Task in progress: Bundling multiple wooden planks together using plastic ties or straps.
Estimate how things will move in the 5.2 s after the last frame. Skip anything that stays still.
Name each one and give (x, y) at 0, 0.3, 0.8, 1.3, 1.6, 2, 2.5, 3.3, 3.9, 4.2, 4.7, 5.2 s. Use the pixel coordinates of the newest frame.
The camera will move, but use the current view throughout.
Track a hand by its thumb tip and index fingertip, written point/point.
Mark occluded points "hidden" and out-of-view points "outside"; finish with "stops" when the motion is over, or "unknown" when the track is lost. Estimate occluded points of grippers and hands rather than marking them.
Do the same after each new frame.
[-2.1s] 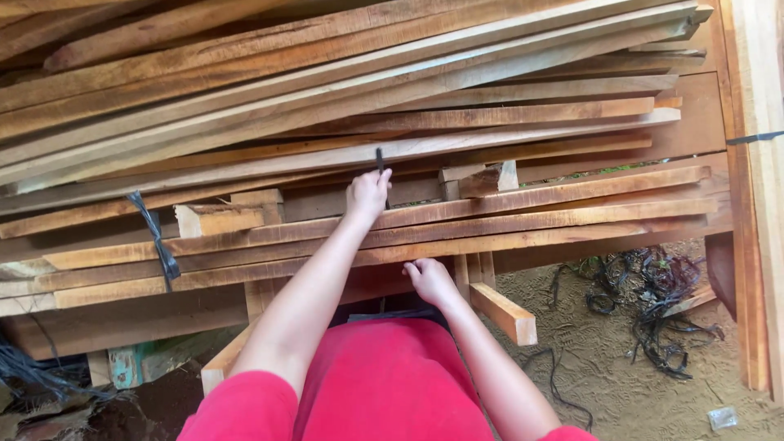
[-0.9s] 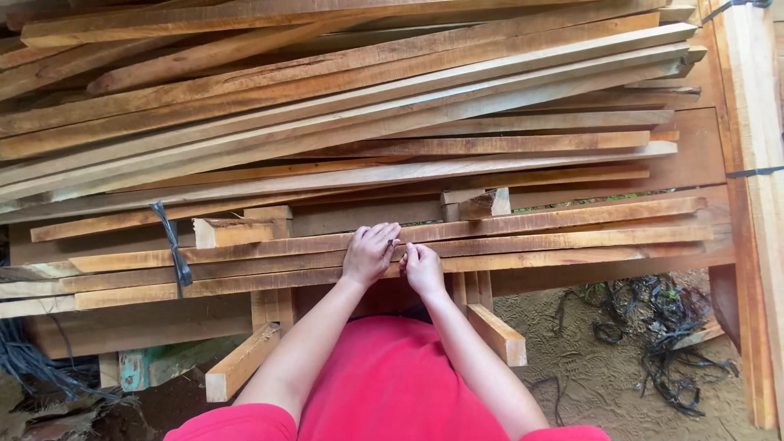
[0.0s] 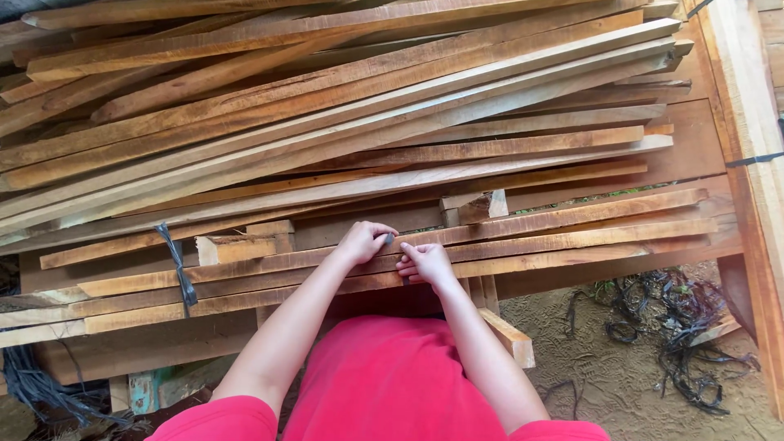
black plastic strap: (391, 241) (394, 221) (398, 220) (395, 236) (406, 235) (395, 222) (402, 233) (392, 232) (396, 237) stops
left hand: (386, 238)/(395, 234) (394, 211)/(399, 219) (400, 213)/(401, 227) (392, 239)/(391, 255) (395, 237)/(397, 252) (390, 233)/(394, 250) (380, 212)/(389, 220) (381, 214)/(368, 210) (391, 230)/(384, 245) (396, 237)/(399, 235) stops
right hand: (405, 245)/(405, 261) (404, 243)/(407, 259) (398, 263)/(406, 275) (399, 250)/(407, 266) (408, 219)/(409, 236) (434, 200)/(425, 206) (397, 248)/(393, 249) (397, 233)/(399, 249) (401, 231)/(396, 239) (403, 229)/(402, 235) (401, 244)/(397, 231) (399, 244)/(396, 247)

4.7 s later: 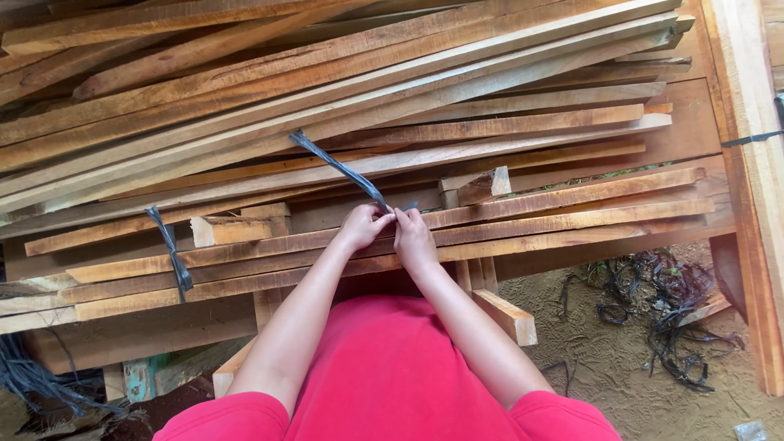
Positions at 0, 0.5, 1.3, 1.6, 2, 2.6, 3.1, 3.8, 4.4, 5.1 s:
left hand: (394, 218)/(394, 216) (393, 214)/(393, 217) (393, 208)/(388, 218) (396, 200)/(393, 214) (395, 195)/(396, 205) (400, 186)/(404, 196) (395, 205)/(399, 206) (399, 217)/(398, 220) (400, 223)/(397, 220) (403, 220)/(404, 221)
right hand: (399, 224)/(394, 211) (396, 224)/(394, 228) (398, 224)/(396, 207) (401, 211)/(392, 217) (396, 240)/(398, 244) (397, 236)/(400, 247) (395, 239)/(398, 241) (394, 241)/(396, 242) (408, 227)/(404, 241) (410, 198)/(401, 213)

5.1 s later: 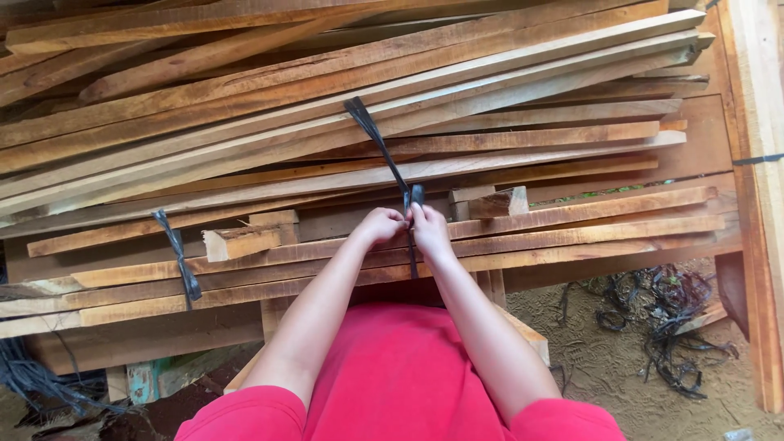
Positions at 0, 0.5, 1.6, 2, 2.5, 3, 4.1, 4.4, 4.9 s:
left hand: (406, 227)/(407, 228) (406, 222)/(406, 224) (397, 214)/(397, 214) (408, 193)/(405, 197) (384, 222)/(388, 219) (405, 224)/(407, 218) (403, 224)/(405, 220) (404, 222)/(404, 218) (409, 220)/(403, 219)
right hand: (415, 207)/(406, 222) (396, 250)/(401, 250) (409, 218)/(402, 219) (399, 223)/(402, 222) (406, 216)/(407, 227) (408, 218)/(410, 222) (412, 225)/(406, 217) (413, 224)/(412, 222) (404, 232)/(413, 233)

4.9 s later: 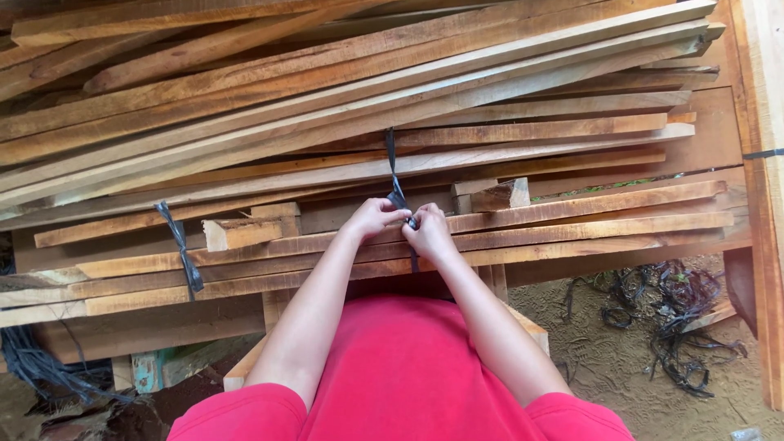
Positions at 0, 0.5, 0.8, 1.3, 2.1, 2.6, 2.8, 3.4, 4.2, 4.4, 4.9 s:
left hand: (411, 217)/(406, 215) (412, 207)/(407, 215) (410, 210)/(407, 218) (411, 197)/(408, 215) (403, 192)/(407, 206) (410, 185)/(415, 200) (411, 201)/(410, 212) (409, 199)/(412, 208) (401, 232)/(400, 229) stops
right hand: (405, 228)/(415, 229) (412, 221)/(414, 220) (414, 218)/(415, 219) (411, 219)/(417, 222) (406, 240)/(410, 242) (403, 234)/(418, 246) (405, 236)/(412, 240) (406, 230)/(409, 236) (417, 218)/(412, 227) (408, 211)/(412, 209) (402, 207)/(406, 205)

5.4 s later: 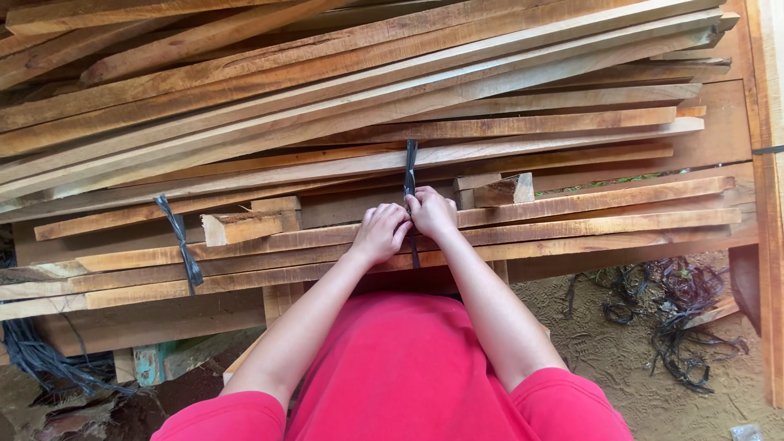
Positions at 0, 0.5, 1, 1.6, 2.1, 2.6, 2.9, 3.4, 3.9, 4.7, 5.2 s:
bundle of wooden planks: (386, 247) (386, 247) (386, 247) (386, 247) (386, 247) (373, 246) (377, 250) (380, 243) (375, 245) (356, 249) (368, 281)
black plastic strap: (410, 205) (413, 214) (412, 214) (405, 221) (393, 239) (389, 245) stops
left hand: (410, 225)/(407, 224) (409, 241)/(404, 233) (405, 233)/(399, 239) (403, 234)/(398, 239) (398, 240)/(395, 235) (351, 229)/(340, 223) (352, 233)/(343, 227) (350, 272)/(348, 216) (371, 270)/(344, 220) (315, 254)/(327, 260) (321, 290)/(331, 284)
right hand: (408, 198)/(408, 206) (408, 196)/(410, 204) (408, 194)/(412, 203) (406, 194)/(411, 203) (404, 189)/(411, 198) (401, 231)/(419, 213) (397, 246)/(414, 218) (420, 276)/(418, 206) (386, 221)/(410, 194) (349, 265)/(373, 222) (377, 306)/(381, 269)

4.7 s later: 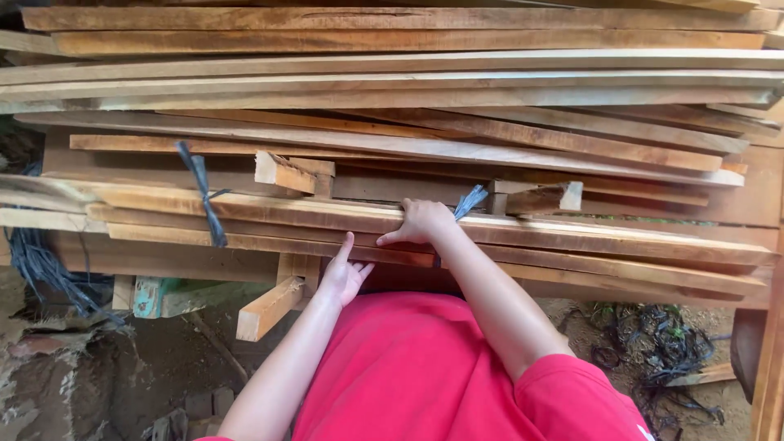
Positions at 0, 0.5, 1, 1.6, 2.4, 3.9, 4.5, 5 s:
bundle of wooden planks: (386, 233) (387, 267) (385, 266) (389, 276) (394, 247) stops
left hand: (351, 225)/(354, 237) (343, 264)/(349, 264) (333, 261)/(349, 261) (334, 271)/(351, 270) (362, 238)/(377, 243) (346, 238)/(361, 243) (316, 237)/(334, 235) (311, 237)/(339, 236)
right hand: (378, 245)/(406, 212) (391, 294)/(403, 259) (386, 292)/(397, 253) (372, 273)/(394, 272) (399, 242)/(419, 227) (427, 270)/(427, 218) (437, 272)/(439, 230) (421, 269)/(420, 224)

